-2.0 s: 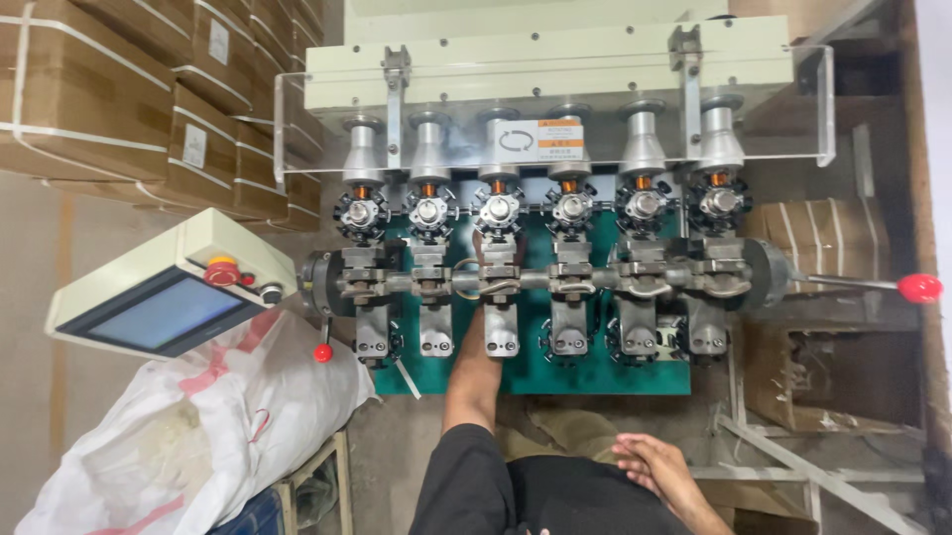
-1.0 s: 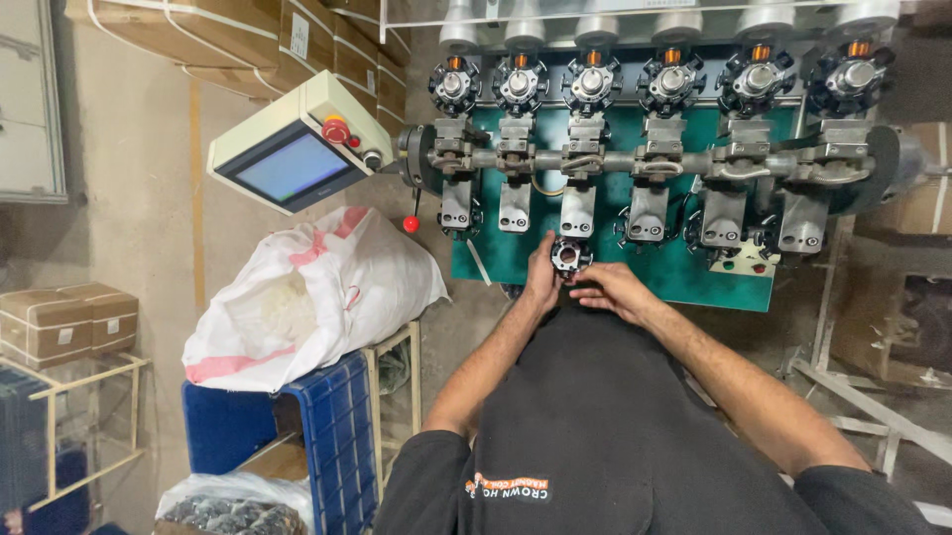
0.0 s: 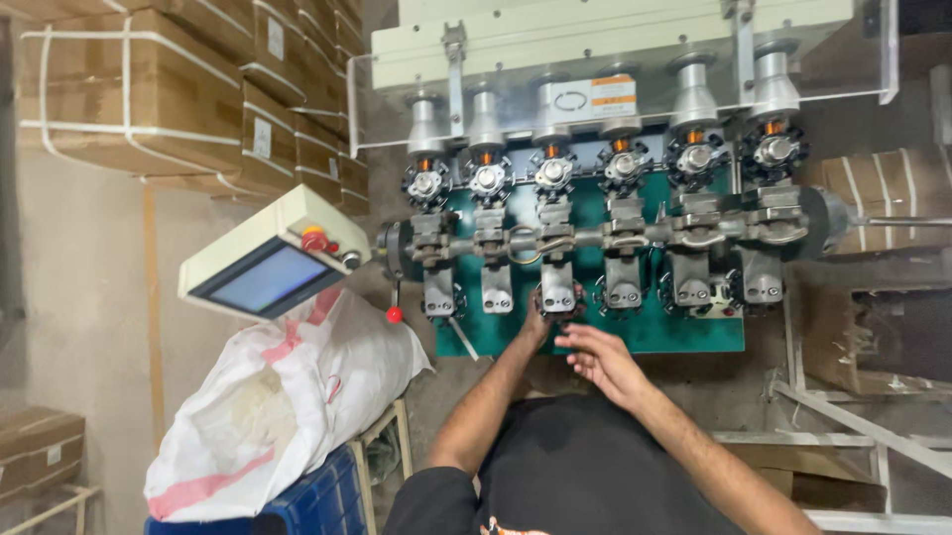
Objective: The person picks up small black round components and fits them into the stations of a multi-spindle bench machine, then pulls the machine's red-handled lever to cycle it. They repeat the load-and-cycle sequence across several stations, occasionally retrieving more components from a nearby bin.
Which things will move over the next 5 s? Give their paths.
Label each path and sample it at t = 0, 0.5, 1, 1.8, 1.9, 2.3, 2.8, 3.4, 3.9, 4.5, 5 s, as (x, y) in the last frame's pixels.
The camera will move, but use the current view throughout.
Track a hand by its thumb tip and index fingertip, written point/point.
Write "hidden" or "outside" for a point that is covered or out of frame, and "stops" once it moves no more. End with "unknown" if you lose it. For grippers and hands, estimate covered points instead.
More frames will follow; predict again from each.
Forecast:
black round stator core: hidden hidden (600, 347) (510, 312) (511, 303) (515, 295) (510, 296) (499, 307) stops
left hand: (539, 280)/(573, 282) (584, 220)/(559, 191) (605, 366)/(603, 318) (482, 287)/(514, 284) (486, 284)/(517, 276) (503, 272)/(524, 272) (493, 268)/(527, 277) (498, 347)/(503, 342) outside outside outside
right hand: (582, 341)/(571, 332) (652, 402)/(638, 400) (607, 341)/(599, 343) (508, 314)/(507, 317) (511, 307)/(509, 309) (507, 305)/(510, 303) (504, 303)/(511, 300) (499, 300)/(494, 306) (497, 300)/(491, 304) (503, 302)/(500, 304) (502, 303)/(498, 305)

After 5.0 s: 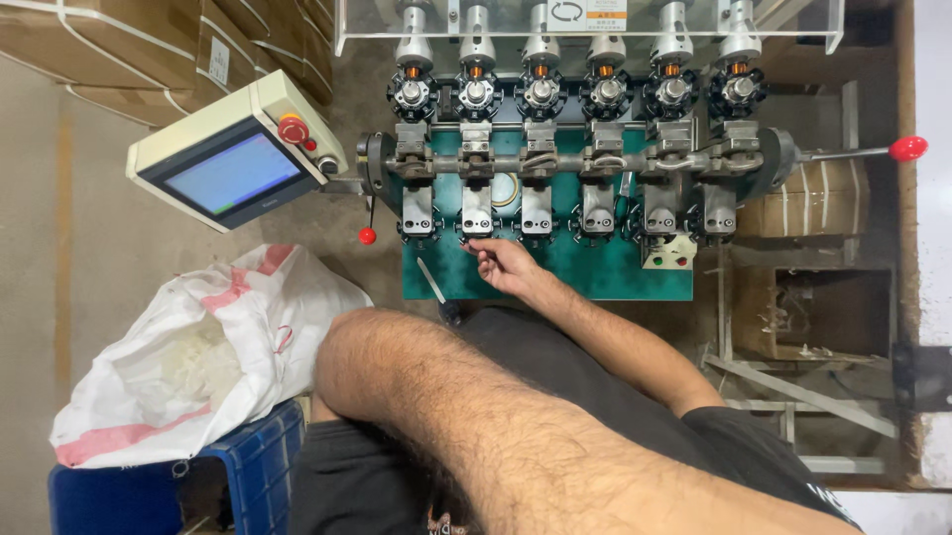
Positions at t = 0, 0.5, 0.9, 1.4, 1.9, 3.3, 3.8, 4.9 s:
roll of masking tape: (501, 189) (501, 189) (501, 189) (501, 189) (501, 189) (501, 189) (501, 189) (455, 261)
left hand: outside outside (646, 523)/(686, 525) outside outside outside outside/(479, 428) (411, 254)/(438, 269)
right hand: (472, 241)/(468, 243) (465, 241)/(461, 244) (464, 236)/(460, 240) (468, 239)/(463, 241) (468, 237)/(461, 240) (464, 234)/(459, 238) (464, 224)/(461, 227) (451, 260)/(447, 260)

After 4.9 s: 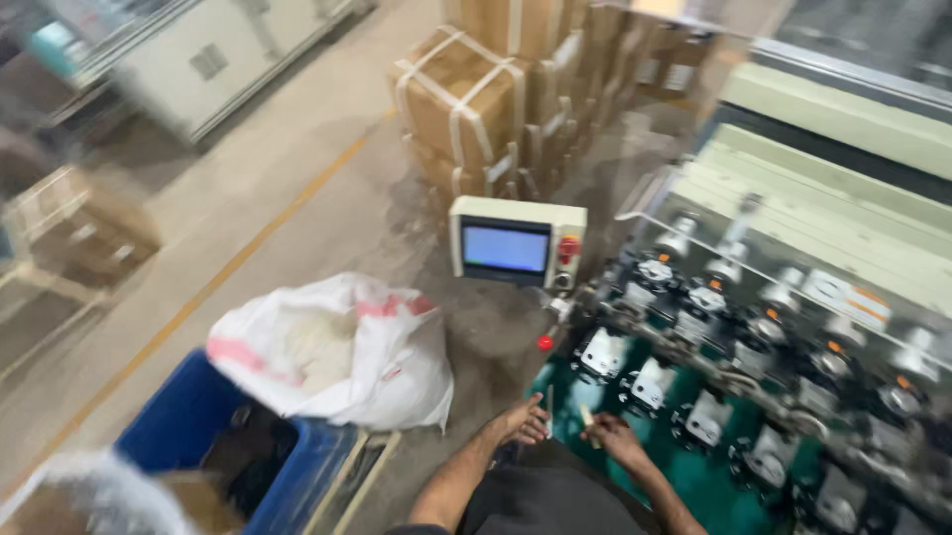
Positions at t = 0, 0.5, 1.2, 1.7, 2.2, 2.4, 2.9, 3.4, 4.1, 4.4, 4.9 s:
roll of masking tape: (589, 424) (604, 463) (614, 512) outside (617, 533) (610, 529) (610, 525) (603, 524) (594, 500) (598, 522) (595, 530)
left hand: (546, 390)/(557, 417) (606, 432)/(606, 452) (611, 529)/(607, 522) (624, 455)/(619, 447) (627, 456)/(617, 432) (632, 452)/(625, 428) (607, 478)/(599, 465) (604, 470)/(594, 455) (611, 419)/(607, 403) (604, 430)/(594, 424) (585, 505)/(586, 504)
right hand: (582, 420)/(576, 417) (596, 482)/(594, 473) (605, 514)/(607, 519) (627, 508)/(620, 508) (630, 507)/(623, 504) (627, 508)/(620, 502) (601, 500)/(606, 499) (601, 505)/(596, 492) (594, 476)/(594, 482) (607, 491)/(602, 494) (586, 507)/(581, 504)

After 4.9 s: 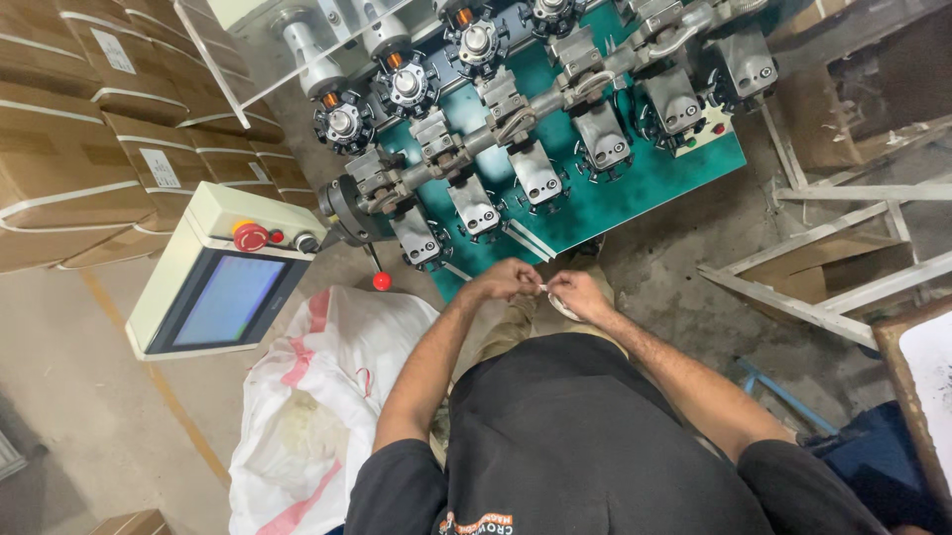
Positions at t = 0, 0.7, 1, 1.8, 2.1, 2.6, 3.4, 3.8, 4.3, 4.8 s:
roll of masking tape: (562, 303) (547, 292) (553, 286) (552, 298) (541, 290) (547, 303) (537, 301) (525, 297) (522, 302) (523, 306)
left hand: (543, 287)/(544, 282) (506, 229)/(501, 227) (523, 250)/(513, 249) (509, 245)/(495, 241) (532, 274)/(523, 276) (492, 245)/(469, 237) (488, 243)/(466, 238) (521, 283)/(515, 284) (475, 248)/(457, 247) (508, 282)/(498, 283)
right hand: (546, 285)/(542, 286) (539, 260)/(534, 261) (550, 271)/(536, 266) (537, 263)/(534, 266) (534, 279)/(529, 266) (531, 268)/(527, 269) (523, 268)/(518, 270) (517, 287)/(513, 276) (511, 271)/(514, 275) (507, 289)/(508, 278)

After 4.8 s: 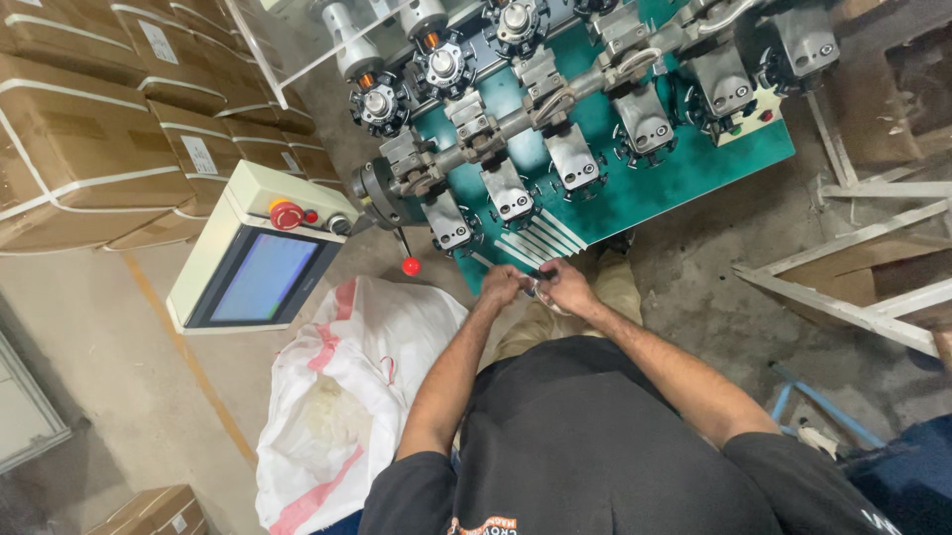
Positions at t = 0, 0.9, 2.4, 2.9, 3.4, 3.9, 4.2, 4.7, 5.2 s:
roll of masking tape: (550, 299) (546, 304) (589, 302) (599, 160) stops
short lever with red knob: (411, 266) (411, 266) (411, 266) (411, 266) (411, 266) (393, 251) (390, 246) stops
left hand: (535, 274)/(525, 276) (522, 273)/(513, 276) (475, 254)/(462, 257) (428, 296)/(422, 302) (333, 235)/(362, 220) (385, 214)/(383, 220) (380, 208)/(378, 216) stops
right hand: (534, 281)/(536, 270) (530, 284)/(531, 278) (569, 272)/(562, 274) (660, 182)/(658, 168) outside outside outside stops

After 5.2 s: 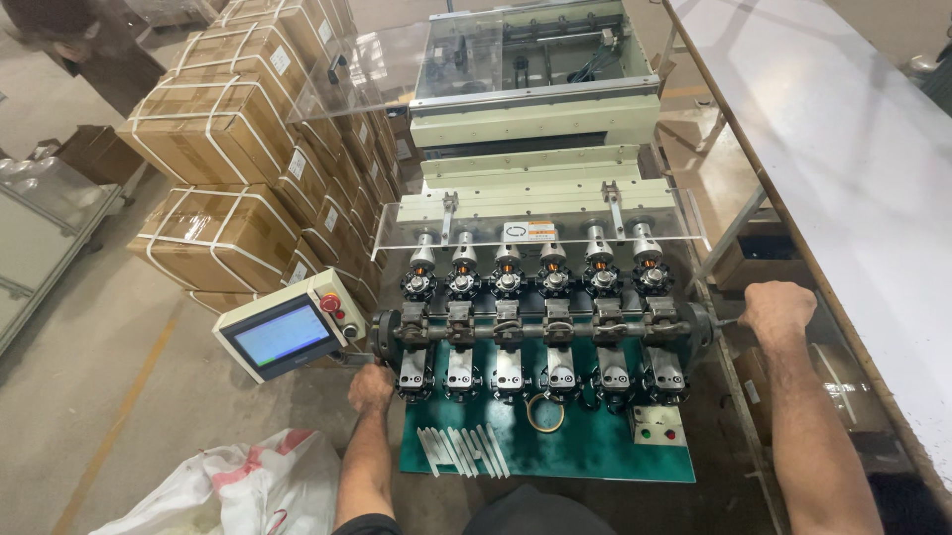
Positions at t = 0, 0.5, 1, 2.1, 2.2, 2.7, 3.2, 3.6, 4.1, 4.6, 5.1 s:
black-handled scissors: hidden hidden hidden hidden hidden hidden hidden outside (733, 345) (700, 317) (705, 319)
long lever with red knob: (773, 312) (781, 322) (792, 349) (794, 327) (794, 327) (794, 327) (794, 327) (794, 327) (794, 327) hidden hidden
left hand: (383, 367)/(378, 373) (381, 375)/(373, 388) (377, 389)/(373, 397) (358, 393)/(372, 392) (358, 394)/(370, 390) (358, 387)/(373, 387) (363, 390)/(383, 395) (441, 421)/(452, 430) (641, 360)/(641, 359) (653, 296)/(646, 298) (632, 286)/(632, 287)
right hand: (741, 324)/(760, 310) (752, 338)/(776, 324) (775, 363)/(793, 346) (657, 447)/(666, 432) (647, 453)/(663, 428) (597, 425)/(603, 417) (588, 431)/(599, 438) outside (738, 374)/(761, 366) (713, 328)/(725, 321) (718, 325)/(727, 323)

